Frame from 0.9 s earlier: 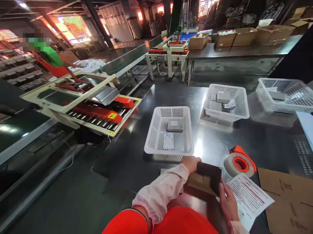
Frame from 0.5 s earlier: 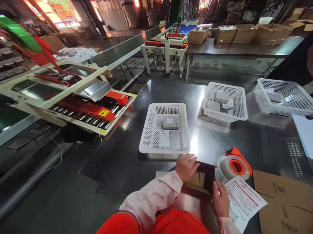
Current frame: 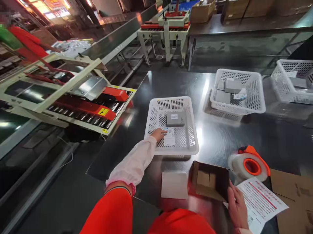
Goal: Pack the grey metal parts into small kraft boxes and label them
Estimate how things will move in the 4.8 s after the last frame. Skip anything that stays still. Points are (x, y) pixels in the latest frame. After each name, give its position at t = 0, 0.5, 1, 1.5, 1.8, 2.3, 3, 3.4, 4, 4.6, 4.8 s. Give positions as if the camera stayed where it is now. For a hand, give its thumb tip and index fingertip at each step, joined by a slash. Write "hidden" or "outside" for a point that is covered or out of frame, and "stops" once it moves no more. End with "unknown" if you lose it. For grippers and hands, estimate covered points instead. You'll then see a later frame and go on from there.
flat grey part with white label: (176, 119) (176, 119) (176, 119) (176, 119) (176, 119) (176, 119) (176, 119) (176, 119) (176, 119) (174, 119) (168, 119)
left hand: (164, 135)/(165, 133) (167, 139)/(170, 132) (167, 139)/(170, 132) (167, 139)/(170, 132) (167, 139)/(170, 132) (167, 139)/(170, 132) (167, 139)/(170, 132) (167, 139)/(170, 132) (169, 137)/(167, 133) (173, 125)/(173, 111) (170, 125)/(168, 110)

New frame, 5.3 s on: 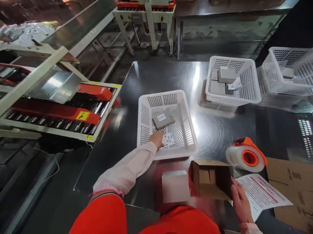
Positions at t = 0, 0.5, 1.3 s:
left hand: (164, 143)/(162, 135) (162, 138)/(160, 140) (203, 180)/(208, 164)
right hand: (231, 185)/(226, 177) (230, 186)/(224, 177) (243, 195)/(275, 209)

